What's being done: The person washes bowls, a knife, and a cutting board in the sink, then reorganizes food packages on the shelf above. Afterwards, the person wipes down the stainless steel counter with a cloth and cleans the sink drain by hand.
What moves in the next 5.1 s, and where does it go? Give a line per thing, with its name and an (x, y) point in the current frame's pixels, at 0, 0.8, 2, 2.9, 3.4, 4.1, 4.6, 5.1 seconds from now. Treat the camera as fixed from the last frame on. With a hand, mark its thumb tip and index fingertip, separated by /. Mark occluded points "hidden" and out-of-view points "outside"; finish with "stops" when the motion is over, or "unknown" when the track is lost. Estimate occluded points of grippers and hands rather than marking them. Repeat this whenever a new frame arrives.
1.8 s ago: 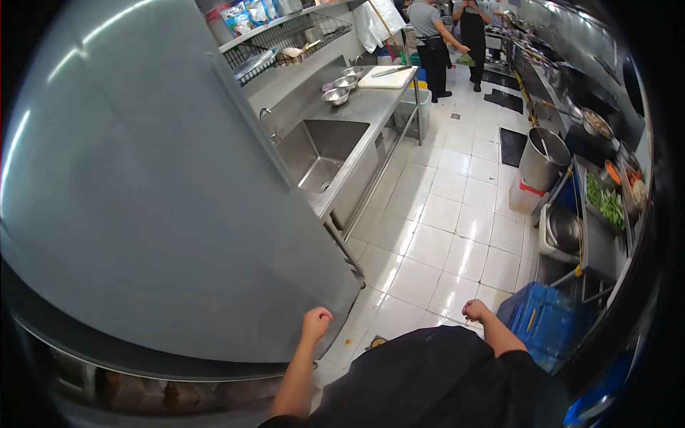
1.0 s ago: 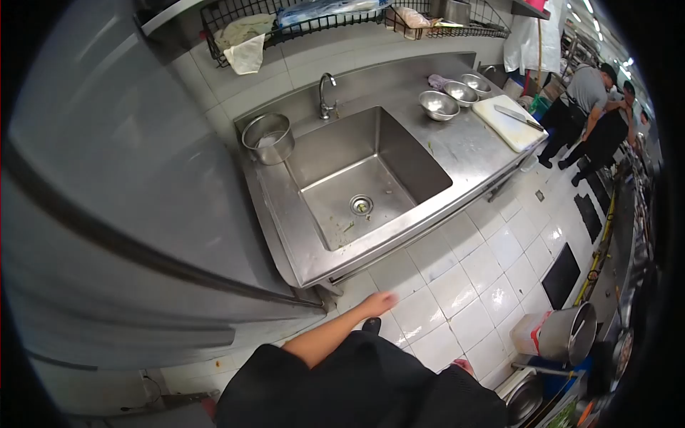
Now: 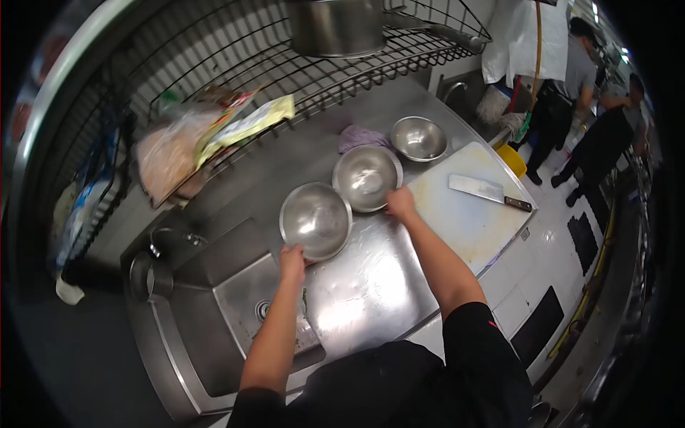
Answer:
large steel bowl: (316, 221) (262, 312) hidden hidden hidden hidden hidden hidden
medium steel bowl: (367, 178) (262, 308) hidden hidden hidden (266, 310) (249, 322) (248, 329)
small steel bowl: (418, 139) (341, 194) (246, 344) (198, 317) (214, 326) (252, 295) (221, 280) (221, 280)
green scouring sponge: hidden hidden (153, 286) (216, 327) (222, 298) (290, 323) (263, 324) (240, 317)
left hand: (302, 241)/(300, 236) (256, 329)/(254, 324) (245, 343)/(242, 345) (199, 322)/(195, 312) (214, 327)/(218, 323) (254, 319)/(249, 322) (240, 332)/(236, 327) (243, 342)/(235, 328)
right hand: (386, 190)/(389, 192) (353, 226)/(352, 219) (154, 282)/(147, 282) (217, 325)/(213, 322) (218, 295)/(216, 293) (282, 306)/(283, 311) (264, 329)/(258, 321) (245, 321)/(238, 311)

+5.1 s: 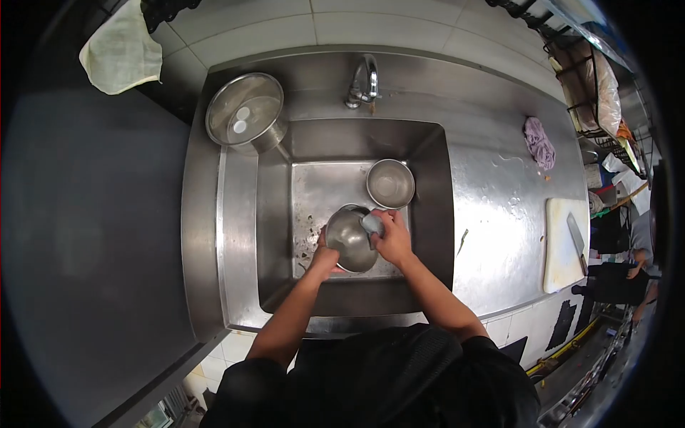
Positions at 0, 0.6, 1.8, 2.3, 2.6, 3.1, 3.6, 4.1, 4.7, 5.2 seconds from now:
large steel bowl: hidden hidden (352, 215) (353, 224) (364, 228) (327, 231) (305, 220) (328, 195) (371, 161) (343, 171)
medium steel bowl: (352, 238) (360, 216) (394, 193) (393, 211) stops
green scouring sponge: (371, 224) (344, 238) (394, 238) (397, 261) (339, 225) (356, 228) (324, 179) (256, 113) stops
left hand: (339, 250)/(330, 227) (330, 228)/(330, 196) (360, 227)/(357, 228) (342, 233)/(334, 209) (342, 237)/(329, 220) (299, 221)/(301, 222) (299, 225)/(302, 221) (320, 222)/(323, 220) (346, 153)/(347, 144) (313, 158)/(305, 146)
right hand: (377, 231)/(373, 215) (350, 247)/(349, 238) (395, 215)/(389, 219) (393, 256)/(393, 253) (347, 229)/(345, 218) (356, 233)/(352, 222) (321, 170)/(314, 169) (362, 114)/(357, 112) (389, 167)/(392, 128) (378, 180)/(370, 179)

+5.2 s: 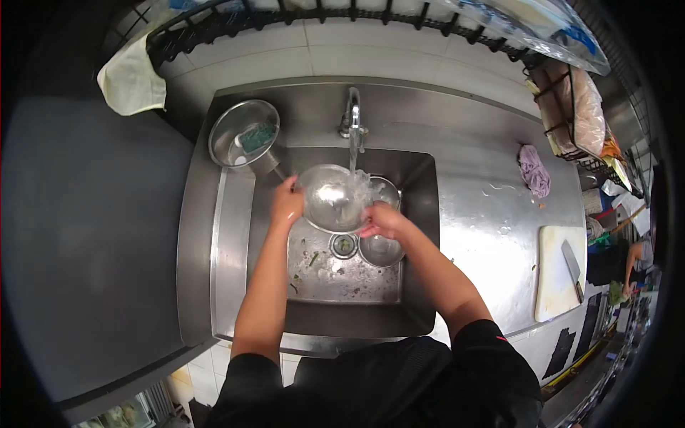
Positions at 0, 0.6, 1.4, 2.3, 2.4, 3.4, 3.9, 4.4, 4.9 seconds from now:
large steel bowl: (333, 198) (334, 200) (450, 250) (447, 251) (447, 249) (385, 234) (459, 250) (479, 256) (443, 314)
medium steel bowl: (381, 245) (381, 245) (357, 237) (345, 195) (350, 200) (377, 234) (397, 261) (418, 290) (439, 319)
small steel bowl: (382, 195) (382, 195) (382, 195) (382, 195) (382, 195) (382, 195) (382, 195) (374, 209) (364, 219)
left hand: (304, 184)/(298, 172) (304, 206)/(298, 197) (339, 245)/(341, 249) (324, 196)/(323, 188) (337, 204)/(337, 199) (363, 215)/(358, 209) (358, 211)/(357, 218) (347, 209)/(339, 210) (323, 198)/(322, 187)
right hand: (365, 207)/(358, 206) (363, 206)/(363, 204) (477, 273)/(483, 240) (472, 277)/(483, 244) (472, 275)/(483, 242) (397, 268)/(404, 219) (497, 281)/(531, 226) (497, 306)/(531, 260) (459, 346)/(482, 317)

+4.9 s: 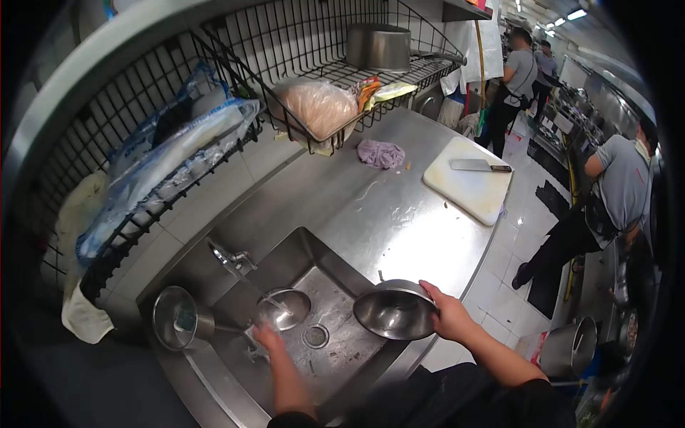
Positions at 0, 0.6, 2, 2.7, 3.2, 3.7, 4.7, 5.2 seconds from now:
large steel bowl: (397, 308) (499, 197) (472, 78) (438, 69) (414, 64) stops
dark-handled kitchen knife: (478, 165) (478, 165) (478, 165) (478, 165) (474, 169) (422, 193) (276, 290) (300, 297)
left hand: (265, 319)/(257, 312) (303, 338)/(303, 329) (455, 158)/(447, 154) (452, 272)/(440, 258) (376, 267)/(359, 256) (371, 279)/(348, 272) (239, 324)/(210, 318) (256, 285)/(232, 282)
right hand: (434, 311)/(424, 280) (522, 173)/(520, 139) (502, 91)/(507, 67) (467, 117)/(466, 97) (496, 175)/(494, 165) (455, 199)/(451, 193) (306, 280)/(297, 277) (311, 320)/(298, 312)

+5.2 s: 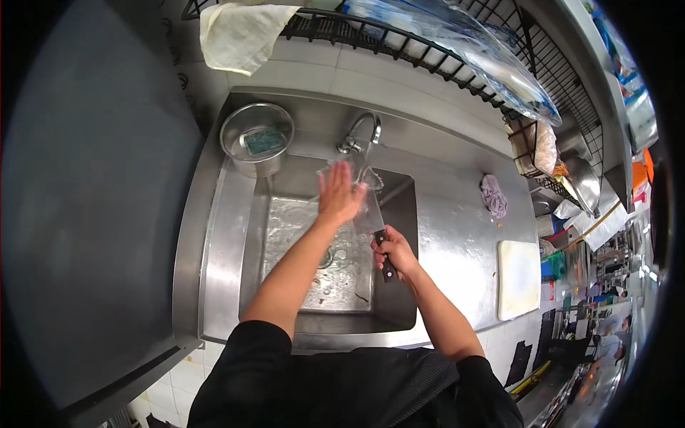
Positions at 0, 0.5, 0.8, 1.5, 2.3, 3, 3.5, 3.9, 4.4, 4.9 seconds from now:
dark-handled kitchen knife: (375, 223) (393, 215) (419, 265) (609, 232) hidden hidden hidden hidden hidden hidden
white cutting board: (519, 278) (519, 278) (519, 278) (519, 278) (520, 279) (524, 272) (465, 269) (387, 237) (372, 238) (382, 227)
left hand: (361, 181)/(341, 158) (314, 188)/(316, 184) (364, 222)/(366, 229) (452, 286)/(453, 273) (454, 283)/(455, 272) (480, 275)/(473, 257) (410, 218)/(391, 217) (328, 170)/(315, 173) (368, 195)/(353, 171) (300, 190)/(313, 192)
right hand: (377, 247)/(374, 231) (411, 254)/(406, 233) (436, 293)/(440, 282) (597, 261)/(599, 261) (528, 282)/(534, 284) (536, 285)/(533, 282) (492, 297)/(494, 286) (429, 259)/(428, 238) (396, 252)/(389, 228) (436, 219)/(432, 207)

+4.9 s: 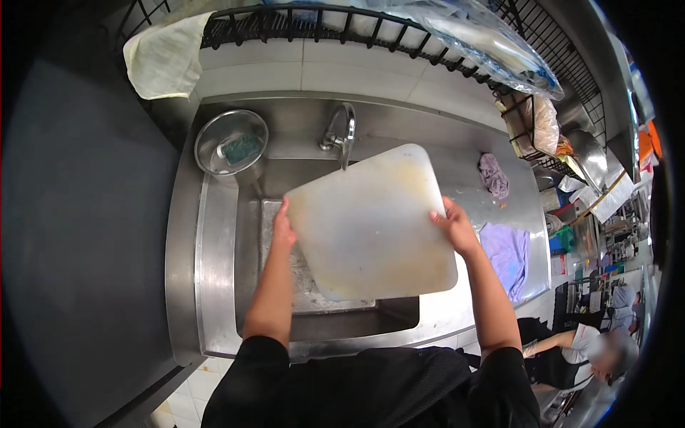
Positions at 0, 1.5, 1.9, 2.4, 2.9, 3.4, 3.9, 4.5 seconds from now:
white cutting board: (371, 227) (328, 252) (316, 249) (285, 238) (330, 250) (484, 252) (502, 265) (522, 280)
left hand: (284, 195)/(299, 194) (322, 260)/(322, 248) (307, 261)/(306, 244) (286, 285)/(278, 262) (289, 280)/(287, 272) (502, 322)/(473, 290) (523, 291)/(508, 273) (514, 304)/(510, 287)
right hand: (428, 214)/(423, 200) (308, 210)/(316, 177) (343, 206)/(356, 193) (348, 231)/(342, 233) (390, 192)/(380, 189) (566, 264)/(560, 239) (561, 273)/(559, 255) (579, 290)/(585, 264)

